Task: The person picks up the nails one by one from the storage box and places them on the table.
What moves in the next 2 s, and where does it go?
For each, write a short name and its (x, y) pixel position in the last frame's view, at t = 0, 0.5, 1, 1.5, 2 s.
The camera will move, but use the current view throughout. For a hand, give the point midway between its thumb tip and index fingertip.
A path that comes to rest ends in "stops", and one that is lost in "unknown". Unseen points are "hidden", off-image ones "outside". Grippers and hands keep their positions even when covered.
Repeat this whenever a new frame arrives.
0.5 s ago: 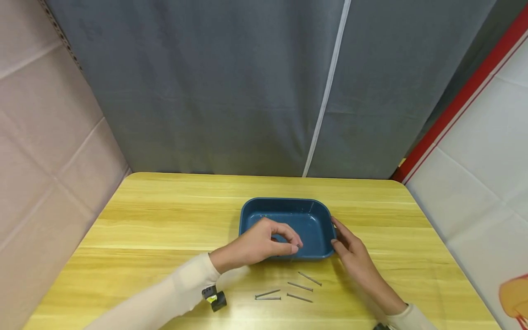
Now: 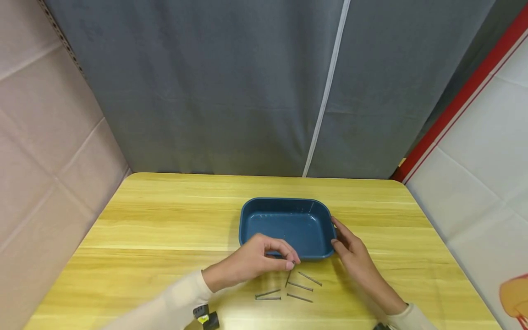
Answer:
long silver metal nail: (289, 277) (279, 289) (275, 298) hidden hidden
left hand: (297, 269) (286, 284) (282, 295) (280, 306) (280, 313)

